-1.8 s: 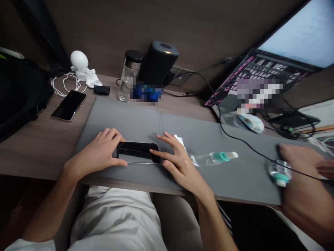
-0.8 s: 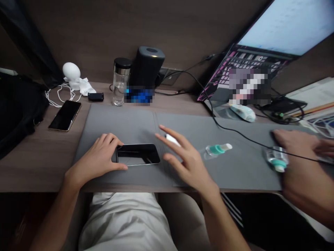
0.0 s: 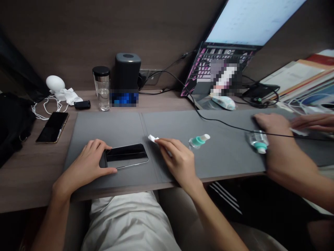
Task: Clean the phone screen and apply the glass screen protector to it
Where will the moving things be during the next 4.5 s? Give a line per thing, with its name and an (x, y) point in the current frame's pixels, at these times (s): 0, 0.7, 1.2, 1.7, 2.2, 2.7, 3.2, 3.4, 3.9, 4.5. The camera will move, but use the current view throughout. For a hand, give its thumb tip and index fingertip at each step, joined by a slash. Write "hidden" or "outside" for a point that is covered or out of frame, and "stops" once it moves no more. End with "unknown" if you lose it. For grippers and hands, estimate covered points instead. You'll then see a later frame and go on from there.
folded white cleaning wipe: (153, 139) (138, 147) (141, 154) (138, 152) (134, 147) (127, 147) (122, 151) (121, 152) (115, 150) (114, 153)
right hand: (162, 147)/(152, 141) (140, 165)/(132, 147) (142, 178)/(136, 156) (138, 176)/(133, 153) (130, 170)/(128, 149) (123, 169)/(122, 149) (122, 170)/(116, 154) (122, 175)/(115, 156) (115, 171)/(109, 152) (115, 171)/(107, 155)

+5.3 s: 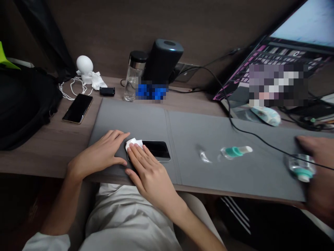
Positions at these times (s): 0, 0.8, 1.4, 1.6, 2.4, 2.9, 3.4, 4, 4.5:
folded white cleaning wipe: (134, 145) (137, 153) (169, 151) (191, 141) stops
left hand: (125, 158)/(132, 137) (128, 158)/(130, 134) (135, 160)/(134, 142) (134, 159)/(134, 142) (134, 150)/(137, 143) (130, 154)/(138, 146) stops
right hand: (127, 171)/(125, 148) (136, 175)/(131, 158) (181, 162)/(169, 151) (196, 155)/(190, 140) (169, 157)/(164, 142) (169, 158)/(162, 143) stops

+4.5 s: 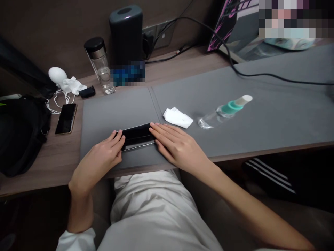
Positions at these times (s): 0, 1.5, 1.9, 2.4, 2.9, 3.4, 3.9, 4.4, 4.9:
left hand: (117, 149)/(127, 138) (118, 149)/(127, 138) (118, 149)/(127, 138) (119, 149)/(126, 138) (125, 150)/(126, 138) stops
right hand: (157, 141)/(146, 130) (156, 142)/(148, 131) (155, 143)/(147, 130) (155, 142)/(146, 130) (156, 142)/(146, 130) (156, 142)/(146, 129) (156, 141)/(152, 119) (157, 141)/(152, 122) (155, 142)/(152, 127)

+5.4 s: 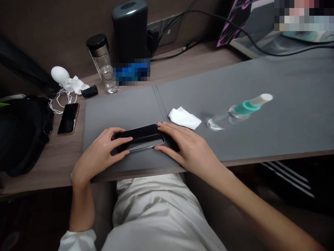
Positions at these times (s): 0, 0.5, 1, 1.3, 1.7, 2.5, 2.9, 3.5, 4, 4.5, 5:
left hand: (127, 150)/(133, 139) (127, 151)/(133, 140) (126, 151)/(131, 135) (124, 151)/(126, 134) (124, 151)/(127, 131) (124, 152)/(127, 131) (124, 151)/(127, 131) (125, 151)/(127, 132) (127, 154)/(124, 132) stops
right hand: (157, 147)/(158, 130) (156, 147)/(158, 137) (158, 146)/(157, 137) (159, 146)/(157, 137) (159, 146)/(157, 137) (159, 145)/(157, 137) (159, 145)/(159, 136) (159, 145)/(158, 136) (159, 145)/(158, 136) (160, 145)/(157, 137) (160, 143)/(156, 136)

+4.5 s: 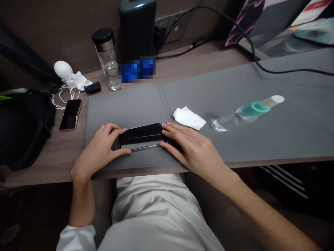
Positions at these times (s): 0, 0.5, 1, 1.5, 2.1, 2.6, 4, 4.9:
folded white cleaning wipe: (189, 119) (189, 119) (180, 117) (155, 133) (152, 131) (154, 131) (167, 129) (162, 131)
right hand: (163, 144)/(161, 135) (164, 142)/(159, 134) (185, 127)/(179, 114) (169, 143)/(155, 133) (156, 150)/(148, 129) (160, 146)/(152, 128) (176, 132)/(170, 132) (174, 136)/(162, 130)

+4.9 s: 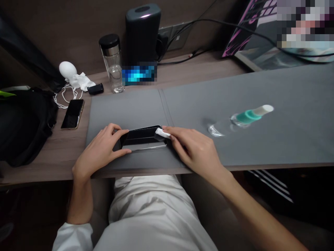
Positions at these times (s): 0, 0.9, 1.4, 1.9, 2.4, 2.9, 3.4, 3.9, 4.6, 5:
folded white cleaning wipe: (163, 133) (164, 140) (165, 139) (166, 138) (161, 135) (158, 128) (160, 133) (153, 126) (142, 131) (130, 136)
right hand: (174, 138)/(163, 132) (160, 147)/(153, 129) (160, 146)/(154, 130) (162, 146)/(156, 127) (163, 145)/(157, 126) (159, 148)/(152, 129) (163, 146)/(150, 138) (152, 148)/(146, 126) (134, 159)/(132, 133) (124, 167)/(122, 140)

